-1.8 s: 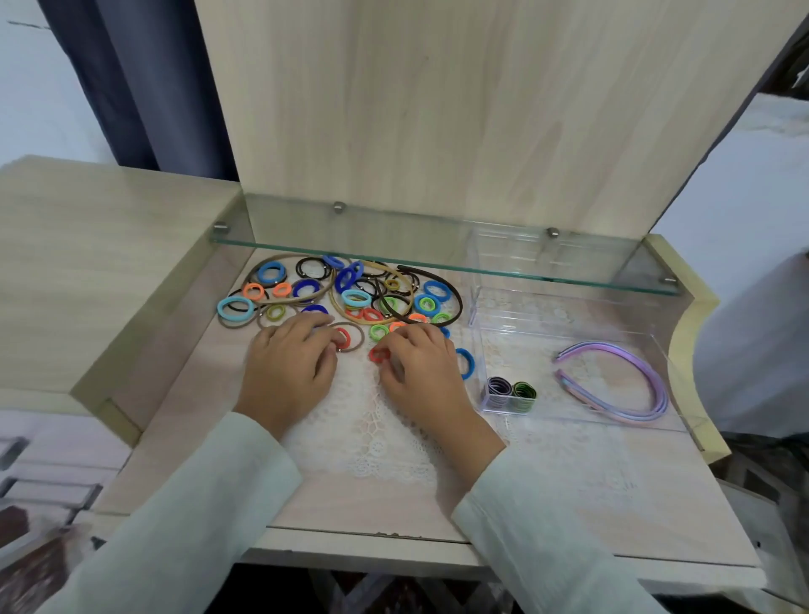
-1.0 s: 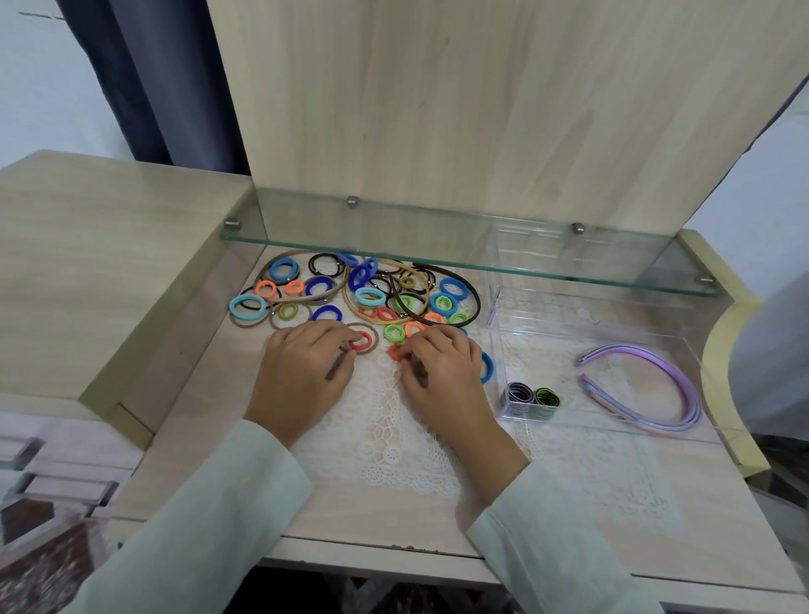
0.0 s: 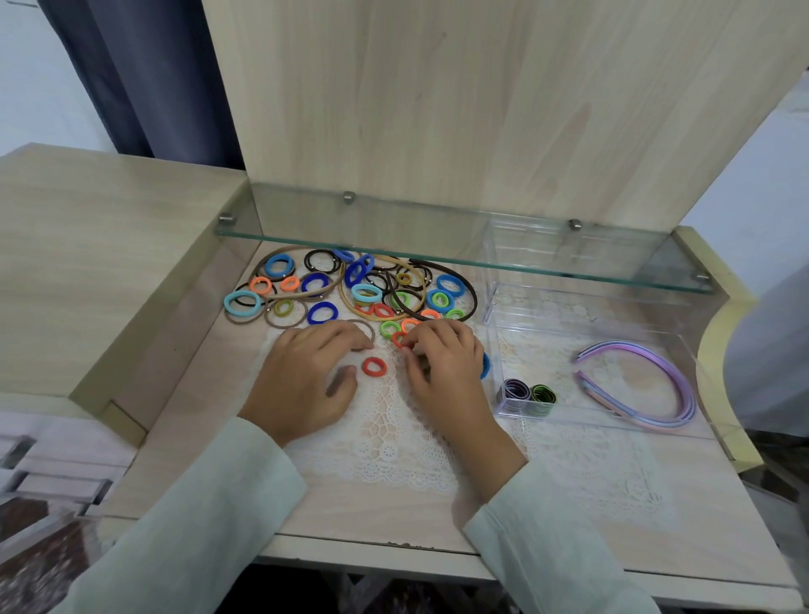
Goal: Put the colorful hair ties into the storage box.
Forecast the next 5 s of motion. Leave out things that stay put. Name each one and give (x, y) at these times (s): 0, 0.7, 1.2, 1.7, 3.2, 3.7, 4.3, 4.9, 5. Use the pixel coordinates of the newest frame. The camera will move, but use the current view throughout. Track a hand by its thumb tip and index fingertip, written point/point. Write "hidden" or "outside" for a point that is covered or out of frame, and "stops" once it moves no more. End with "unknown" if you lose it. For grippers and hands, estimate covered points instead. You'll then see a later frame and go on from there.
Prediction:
red hair tie: (401, 341) (370, 359) (370, 362) (370, 362) (370, 362) (370, 362) hidden hidden hidden
red hair tie: (363, 306) (363, 306) (363, 306) (363, 306) (359, 304) (363, 332) (369, 358) hidden hidden
red hair tie: (382, 310) (382, 310) (382, 310) (382, 310) (396, 313) (398, 335) stops
left hand: (350, 366)/(364, 345) (322, 349)/(334, 336) (324, 343)/(337, 325) (339, 314)/(346, 307) (350, 320)/(354, 313) (348, 335)/(359, 326) (355, 364)/(367, 356) (343, 373)/(365, 335) (329, 362)/(352, 321)
right hand: (408, 347)/(405, 347) (382, 366)/(381, 364) (384, 367)/(382, 364) (408, 343)/(400, 337) (401, 328)/(393, 320) (406, 345)/(393, 333) (406, 348)/(398, 329) (404, 351)/(407, 336) (403, 350)/(406, 337)

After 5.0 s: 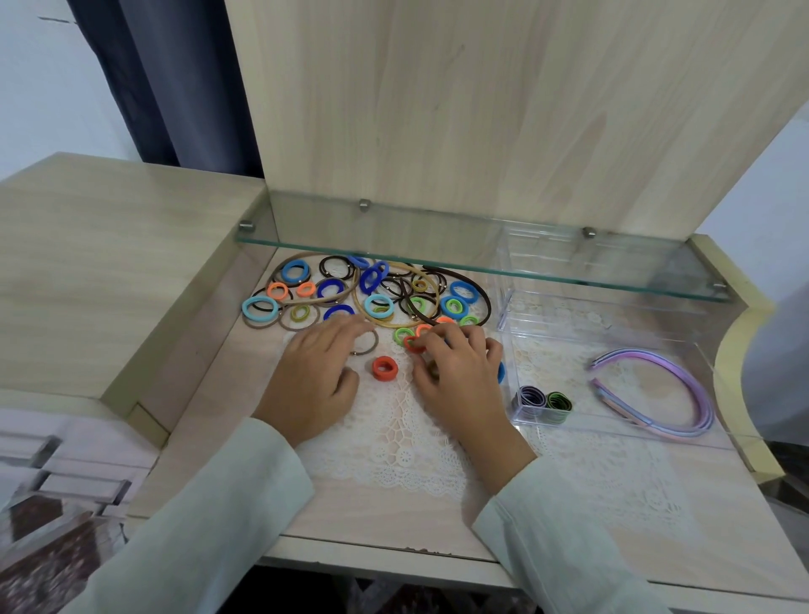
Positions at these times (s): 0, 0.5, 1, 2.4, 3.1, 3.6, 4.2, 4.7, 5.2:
red hair tie: (413, 344) (406, 344) (377, 360) hidden hidden hidden hidden hidden hidden
stack of red hair ties: (384, 368) (384, 368) (384, 368) (390, 377) (448, 353) (570, 366) (586, 404) (583, 411) (587, 416)
left hand: (346, 367)/(368, 327) (349, 355)/(350, 310) (349, 354)/(350, 309) (365, 364)/(372, 315) (420, 367)/(468, 331) (530, 376)/(566, 328) (561, 408)/(597, 379) (552, 408)/(591, 401) (550, 418)/(596, 408)
right hand: (418, 356)/(421, 343) (410, 350)/(410, 347) (383, 362)/(390, 360) (385, 382)/(383, 365) (450, 356)/(441, 340) (568, 372)/(561, 355) (584, 404)/(571, 393) (605, 389)/(568, 398) (605, 393)/(592, 404)

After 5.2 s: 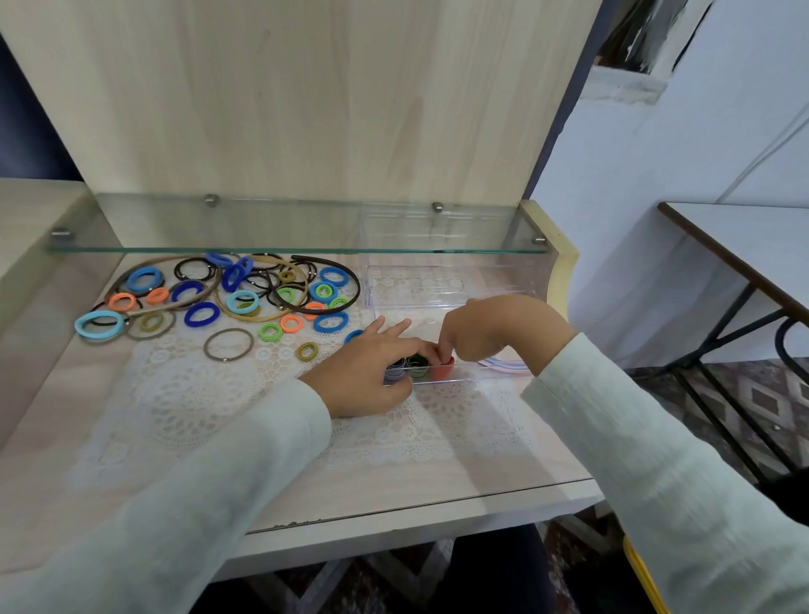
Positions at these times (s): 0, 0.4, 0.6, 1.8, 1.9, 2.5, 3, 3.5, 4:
left hand: (407, 375)/(446, 358) (409, 380)/(444, 358) (409, 381)/(444, 358) (416, 387)/(448, 361) (415, 387)/(447, 359) (414, 376)/(412, 337) (407, 379)/(410, 340) (356, 372)/(380, 312) (255, 340)/(261, 321)
right hand: (452, 343)/(449, 356) (453, 344)/(451, 350) (453, 345)/(451, 351) (481, 322)/(442, 349) (481, 320)/(448, 341) (463, 343)/(432, 352) (449, 348)/(431, 355) (464, 338)/(426, 317) (325, 337)/(322, 311)

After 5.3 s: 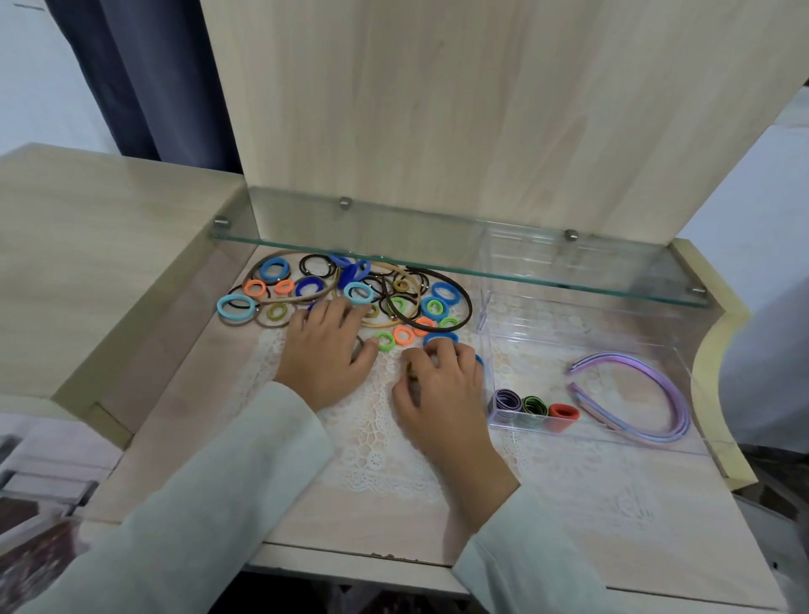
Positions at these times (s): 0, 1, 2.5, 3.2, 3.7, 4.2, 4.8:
olive hair tie: (412, 370) (412, 370) (367, 386) (365, 386) (365, 386) (365, 386) hidden
olive hair tie: (369, 310) (345, 306) (369, 378) (365, 381) (365, 381) (365, 381) hidden
olive hair tie: (276, 311) (276, 311) (276, 311) (277, 312) (285, 315) (307, 322) (361, 368)
left hand: (370, 338)/(360, 313) (349, 317)/(341, 302) (288, 324)/(283, 311) (274, 321)/(269, 319) (279, 324)/(276, 321) (295, 324)/(296, 322) (348, 372)/(351, 368)
right hand: (405, 377)/(411, 364) (407, 383)/(409, 367) (367, 387)/(368, 345) (368, 389)/(368, 343) (394, 366)/(397, 333) (391, 368)/(398, 331) (390, 365)/(410, 320)

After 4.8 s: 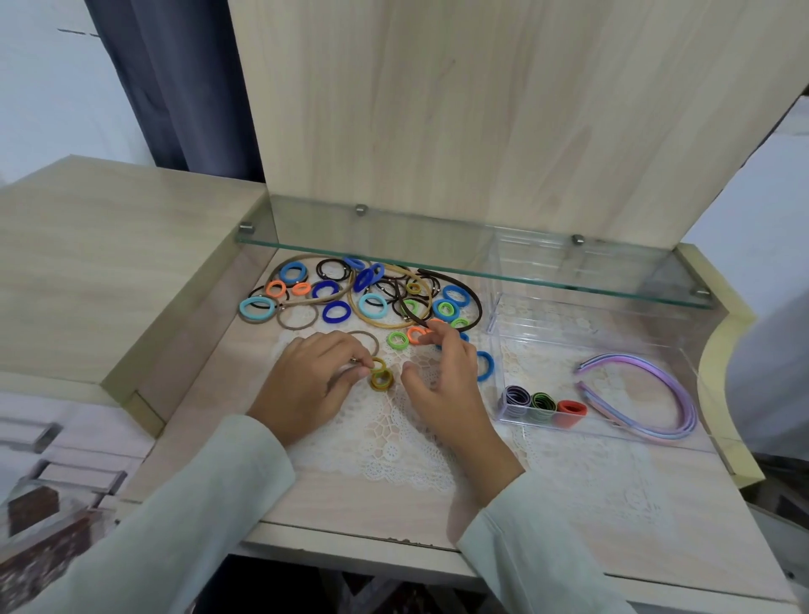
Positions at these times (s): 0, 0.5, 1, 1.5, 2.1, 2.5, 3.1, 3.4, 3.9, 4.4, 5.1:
olive hair tie: (415, 286) (415, 286) (415, 286) (415, 286) (412, 289) (411, 290) (393, 351) (383, 366) (381, 370) hidden hidden
stack of olive hair ties: (380, 380) (380, 380) (380, 380) (380, 380) (380, 380) (380, 380) (380, 380) (380, 380) (380, 378) (382, 377) (399, 375)
left hand: (364, 368)/(367, 364) (366, 376)/(375, 373) (355, 372)/(378, 366) (352, 357)/(342, 324) (353, 351)/(344, 313) (353, 351)/(345, 311) (355, 357)/(345, 315) (355, 357)/(345, 315) (354, 353)/(345, 313) (355, 350)/(345, 312) (357, 346)/(348, 306)
right hand: (404, 362)/(423, 320) (406, 364)/(423, 321) (405, 364)/(420, 323) (422, 324)/(428, 300) (413, 288)/(418, 291) (416, 290)/(412, 290) (396, 361)/(395, 359) (388, 376)/(386, 371) (383, 383)/(384, 376) (382, 384)/(389, 381) (393, 379)/(392, 362)

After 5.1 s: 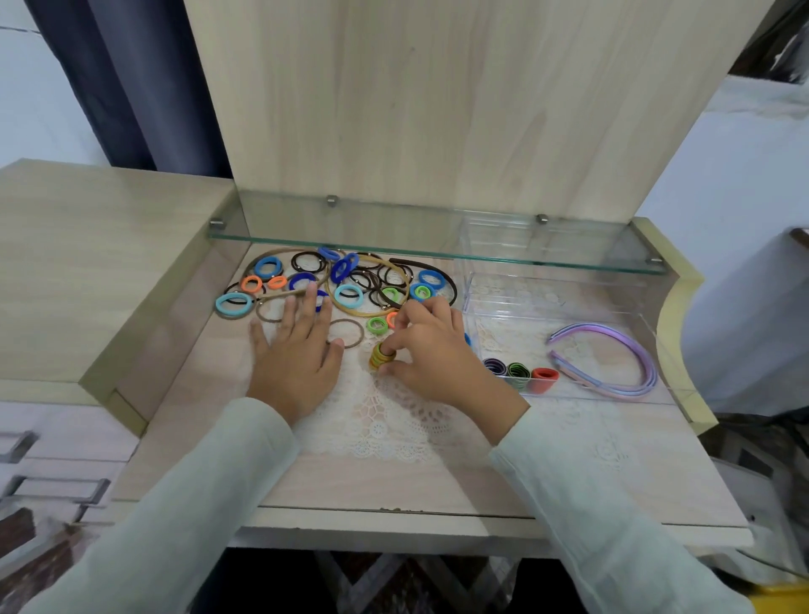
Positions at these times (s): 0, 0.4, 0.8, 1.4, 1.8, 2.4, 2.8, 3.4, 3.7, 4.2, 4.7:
stack of olive hair ties: (380, 357) (405, 327) (461, 327) (491, 341) (485, 347) stops
left hand: (337, 333)/(326, 295) (385, 355)/(414, 297) (436, 353)/(473, 309) (447, 341)/(469, 314) (452, 358)/(480, 333) (451, 370)/(488, 349) (454, 370)/(487, 353) (452, 364)/(483, 340) (449, 356)/(473, 332) stops
right hand: (375, 360)/(373, 345) (402, 334)/(400, 322) (459, 332)/(457, 319) (489, 351)/(486, 340) (483, 353)/(479, 345) (511, 336)/(481, 348) (515, 336)/(480, 351) (515, 331)/(493, 343) (502, 334)/(483, 339) (500, 335)/(486, 337) (506, 338)/(490, 340)

